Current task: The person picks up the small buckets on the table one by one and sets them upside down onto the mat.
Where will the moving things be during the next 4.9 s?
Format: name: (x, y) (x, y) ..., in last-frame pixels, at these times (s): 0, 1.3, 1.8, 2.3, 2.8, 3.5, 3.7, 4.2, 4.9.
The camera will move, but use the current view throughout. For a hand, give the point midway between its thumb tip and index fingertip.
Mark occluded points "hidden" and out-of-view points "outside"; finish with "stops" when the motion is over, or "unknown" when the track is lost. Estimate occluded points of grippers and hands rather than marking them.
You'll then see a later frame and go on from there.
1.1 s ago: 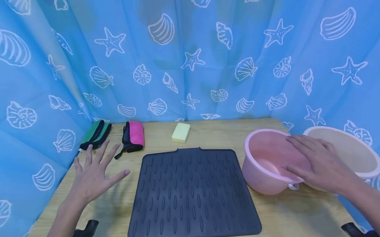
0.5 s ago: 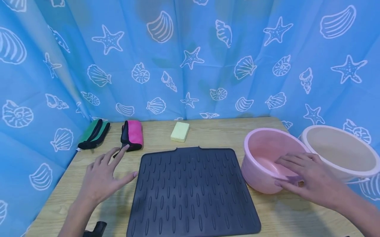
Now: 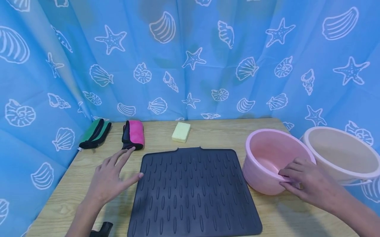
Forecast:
small pink bucket: (275, 162) (254, 143) (242, 140) (229, 139) (220, 140) (204, 141) (200, 142) (193, 141) (182, 143)
left hand: (143, 158) (152, 157) (156, 156) (160, 154) (167, 152) (172, 148) (173, 146) (171, 142) (161, 140)
right hand: (278, 178) (276, 157) (269, 151) (258, 149) (250, 150) (233, 149) (230, 150) (224, 149) (213, 153)

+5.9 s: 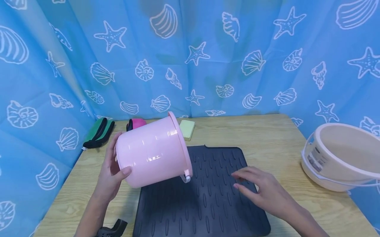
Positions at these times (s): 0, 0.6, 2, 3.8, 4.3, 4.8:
small pink bucket: (153, 151) (137, 157) (104, 163) (127, 161) (133, 160) (141, 160)
left hand: (134, 148) (117, 151) (84, 155) (113, 146) (123, 144) (134, 142)
right hand: (234, 179) (239, 188) (234, 203) stops

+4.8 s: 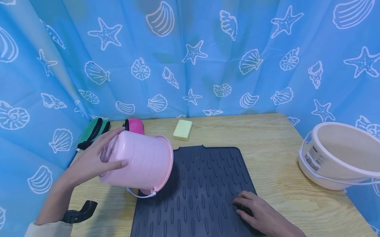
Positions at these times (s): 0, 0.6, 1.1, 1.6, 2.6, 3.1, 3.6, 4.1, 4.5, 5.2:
small pink bucket: (138, 162) (147, 162) (153, 162) (156, 162) (162, 163) stops
left hand: (131, 143) (145, 141) (155, 140) (163, 140) (176, 143) (180, 144) (181, 144) (185, 141) (190, 147) (209, 184)

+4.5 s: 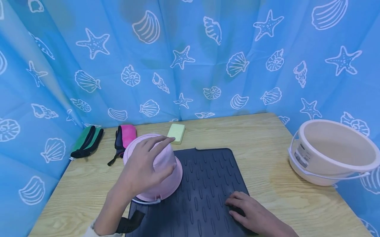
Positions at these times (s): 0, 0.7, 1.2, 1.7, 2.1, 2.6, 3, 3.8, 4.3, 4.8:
left hand: (177, 150) (197, 185) (197, 198) (196, 206) (196, 209) (196, 213) stops
right hand: (227, 205) (227, 205) (227, 205) (227, 205) (227, 205) (228, 204) (242, 189) (293, 157) (322, 159) (340, 165)

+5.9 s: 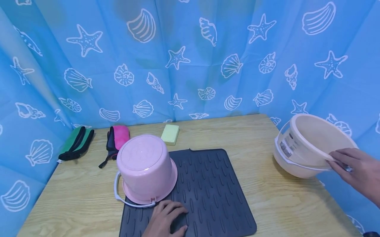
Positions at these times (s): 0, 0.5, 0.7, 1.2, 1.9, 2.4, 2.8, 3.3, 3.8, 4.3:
small beige bucket with label: (312, 145) (293, 142) (286, 142) (270, 142) (254, 143) (242, 143) (237, 143) (234, 142) stops
left hand: (192, 216) (192, 215) (192, 215) (191, 215) (191, 215) (191, 215) (191, 214) (191, 203) (198, 176) (202, 155)
right hand: (326, 157) (311, 154) (305, 154) (289, 152) (278, 152) (270, 151) (265, 152) (261, 151) (259, 148) (259, 148)

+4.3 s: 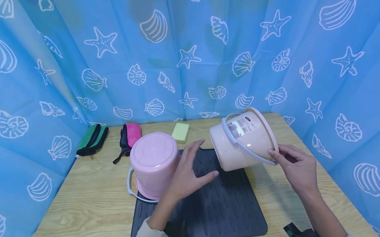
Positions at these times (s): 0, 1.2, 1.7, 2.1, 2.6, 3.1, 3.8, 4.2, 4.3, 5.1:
small beige bucket with label: (243, 140) (233, 140) (226, 140) (220, 137) (217, 139) (219, 140) (216, 142) (216, 143) (217, 145) (216, 150)
left hand: (213, 154) (217, 135) (215, 132) (213, 128) (213, 127) (216, 128) (217, 130) (219, 132) (219, 132) (221, 136)
right hand: (271, 147) (258, 147) (252, 150) (250, 158) (247, 178) (242, 197) (238, 211) stops

